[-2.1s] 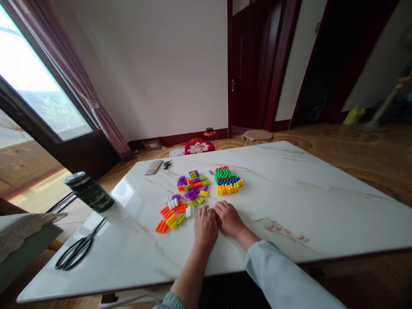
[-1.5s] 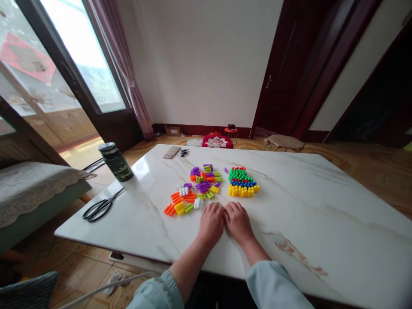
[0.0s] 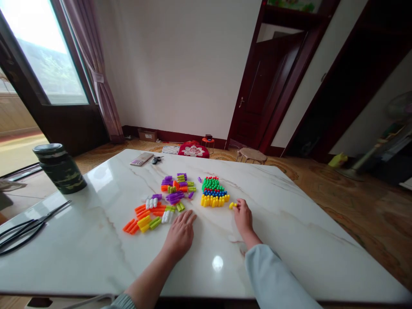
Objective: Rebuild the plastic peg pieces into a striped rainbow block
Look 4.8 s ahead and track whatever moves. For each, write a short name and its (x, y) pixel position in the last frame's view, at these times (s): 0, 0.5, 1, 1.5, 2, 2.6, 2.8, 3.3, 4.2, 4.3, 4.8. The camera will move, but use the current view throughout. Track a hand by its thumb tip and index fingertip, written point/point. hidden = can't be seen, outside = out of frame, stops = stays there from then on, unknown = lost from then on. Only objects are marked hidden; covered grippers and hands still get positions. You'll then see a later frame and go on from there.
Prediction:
white peg piece: (167, 217) (167, 217) (167, 217) (167, 217) (167, 217) (167, 217) (167, 217) (183, 218) (191, 209) stops
wide yellow peg piece: (144, 224) (144, 224) (144, 224) (144, 224) (144, 224) (144, 224) (151, 222) (168, 217) (174, 209) stops
orange peg pieces: (132, 227) (132, 227) (132, 227) (132, 227) (132, 227) (132, 227) hidden hidden hidden hidden (166, 217)
purple peg piece: hidden hidden hidden hidden hidden hidden (175, 209) (175, 209) (181, 205) stops
left hand: (191, 226)/(197, 216) (191, 227)/(197, 217) (188, 227)/(191, 210) (189, 227)/(194, 223) (186, 208)/(184, 197) (183, 210)/(184, 194) (159, 210)/(150, 199) (174, 225)/(166, 208) (171, 215)/(171, 205) (170, 215)/(170, 208) (172, 216)/(170, 214)
right hand: (236, 207)/(236, 201) (230, 206)/(231, 203) (196, 223)/(193, 217) (195, 223)/(194, 224) (195, 224)/(194, 222) (196, 223)/(194, 223) (196, 224)/(194, 222) (195, 223)/(194, 221) (191, 227)/(189, 214) (191, 227)/(189, 216) (193, 226)/(189, 211)

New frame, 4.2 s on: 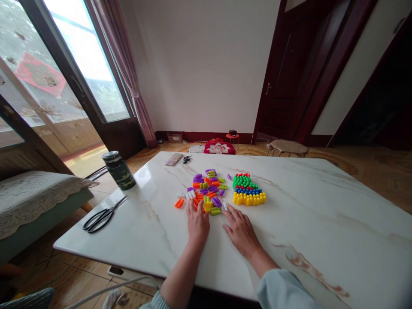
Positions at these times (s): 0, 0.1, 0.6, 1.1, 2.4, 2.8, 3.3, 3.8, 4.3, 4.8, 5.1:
white peg piece: (225, 206) (224, 207) (225, 209) (230, 221) (232, 226) (234, 221) (230, 215) (242, 208) stops
purple peg piece: (217, 202) (216, 202) (223, 202) (223, 202) (225, 195) stops
left hand: (205, 211)/(204, 202) (205, 212)/(204, 205) (206, 212)/(204, 210) (206, 213)/(204, 211) (218, 214)/(224, 201) (219, 225)/(223, 215) (219, 225)/(223, 214) (218, 225)/(223, 214) (218, 225)/(223, 214) (218, 226)/(224, 215) (202, 208)/(201, 196)
right hand: (226, 224)/(222, 211) (226, 224)/(223, 213) (228, 223)/(223, 208) (226, 222)/(228, 216) (225, 226)/(230, 223) (229, 218)/(232, 219) (234, 216)/(230, 217) (250, 211)/(247, 209) (246, 208)/(243, 205) (233, 224)/(231, 224) (230, 226)/(227, 224)

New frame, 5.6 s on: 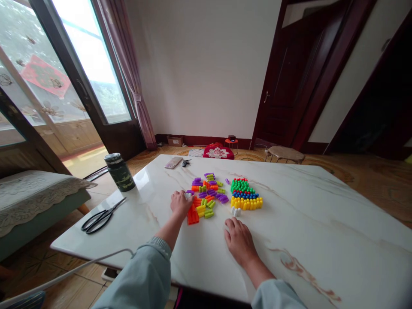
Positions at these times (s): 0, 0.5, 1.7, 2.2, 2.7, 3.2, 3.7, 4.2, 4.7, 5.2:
white peg piece: (189, 197) (183, 191) (250, 216) (245, 211) stops
white peg piece: (183, 194) (180, 192) (219, 221) (223, 219) (234, 223) (259, 214) (258, 212) stops
left hand: (193, 196)/(186, 195) (189, 192)/(187, 190) (224, 225)/(223, 217) (228, 223)/(226, 218) (230, 224)/(234, 227) stops
right hand: (228, 230)/(225, 227) (227, 229)/(226, 224) (250, 217)/(252, 218) (250, 211)/(249, 207) (235, 225)/(233, 224) (263, 213)/(263, 213) (261, 218)/(258, 220) (240, 226)/(235, 222) (240, 220)/(238, 217) (244, 218)/(243, 214)

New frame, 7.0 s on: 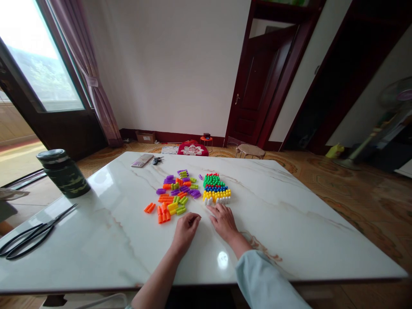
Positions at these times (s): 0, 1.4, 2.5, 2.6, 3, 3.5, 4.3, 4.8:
left hand: (201, 217)/(202, 220) (199, 217)/(201, 220) (197, 219)/(201, 221) (197, 220)/(201, 222) (197, 221)/(202, 221) (197, 221)/(201, 221) (197, 221)/(202, 221) (197, 216)/(200, 205)
right hand: (211, 216)/(207, 205) (212, 199)/(212, 197) (198, 234)/(199, 219) stops

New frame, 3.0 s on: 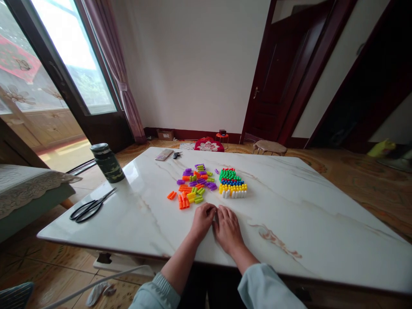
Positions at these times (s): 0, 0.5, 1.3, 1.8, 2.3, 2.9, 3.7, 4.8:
left hand: (214, 210)/(218, 210) (214, 210)/(218, 210) (214, 210)/(218, 210) (214, 205)/(217, 196) (210, 207)/(210, 197) (207, 212)/(208, 207) (207, 207)/(208, 203) (207, 204)/(210, 193)

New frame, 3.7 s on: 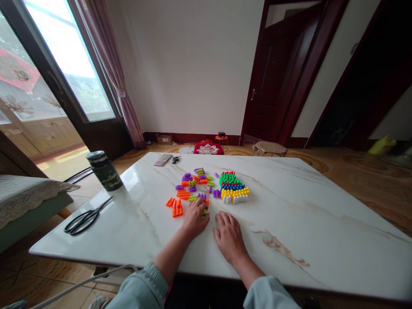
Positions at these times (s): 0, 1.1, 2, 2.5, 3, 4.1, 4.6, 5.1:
lime green peg piece: (205, 212) (204, 210) (200, 210) (198, 212) (233, 202) (223, 203) (221, 200) (222, 199)
left hand: (207, 214)/(209, 209) (208, 210)/(210, 199) (197, 211)/(199, 208) (194, 207)/(193, 205) stops
right hand: (216, 228)/(216, 215) (217, 228)/(216, 216) (217, 228)/(215, 215) (203, 215)/(201, 210) (235, 205)/(236, 201) (226, 214)/(223, 207) (221, 216)/(220, 205) (220, 216)/(218, 204)

